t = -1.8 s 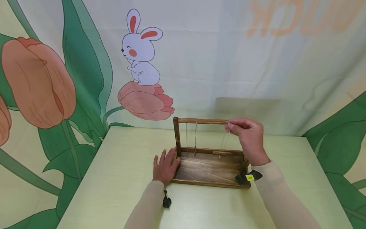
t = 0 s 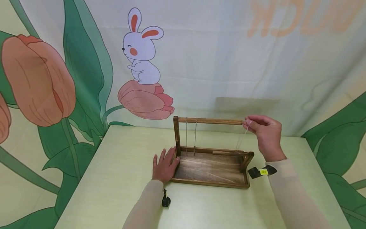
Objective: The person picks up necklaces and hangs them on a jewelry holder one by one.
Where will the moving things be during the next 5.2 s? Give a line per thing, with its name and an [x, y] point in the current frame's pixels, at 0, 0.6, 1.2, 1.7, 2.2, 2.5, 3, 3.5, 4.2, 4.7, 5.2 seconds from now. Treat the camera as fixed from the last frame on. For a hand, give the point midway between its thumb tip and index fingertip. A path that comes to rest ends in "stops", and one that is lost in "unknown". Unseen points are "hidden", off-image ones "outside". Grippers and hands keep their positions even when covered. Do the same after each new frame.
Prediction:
thin silver chain necklace: [241, 137] [239, 136] [234, 137] [230, 136] [225, 137] [222, 137] [219, 137] [216, 137] [211, 138] stops
right hand: [235, 118] [231, 117] [227, 118] [223, 118] [218, 118] [217, 118] [213, 119] [210, 119] [204, 121] stops

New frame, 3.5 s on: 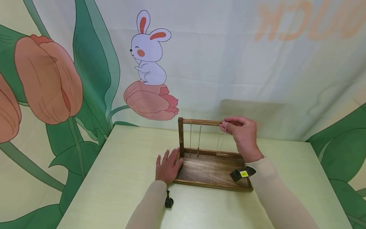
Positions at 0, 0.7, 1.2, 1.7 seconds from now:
right hand: [214, 121] [209, 123] stops

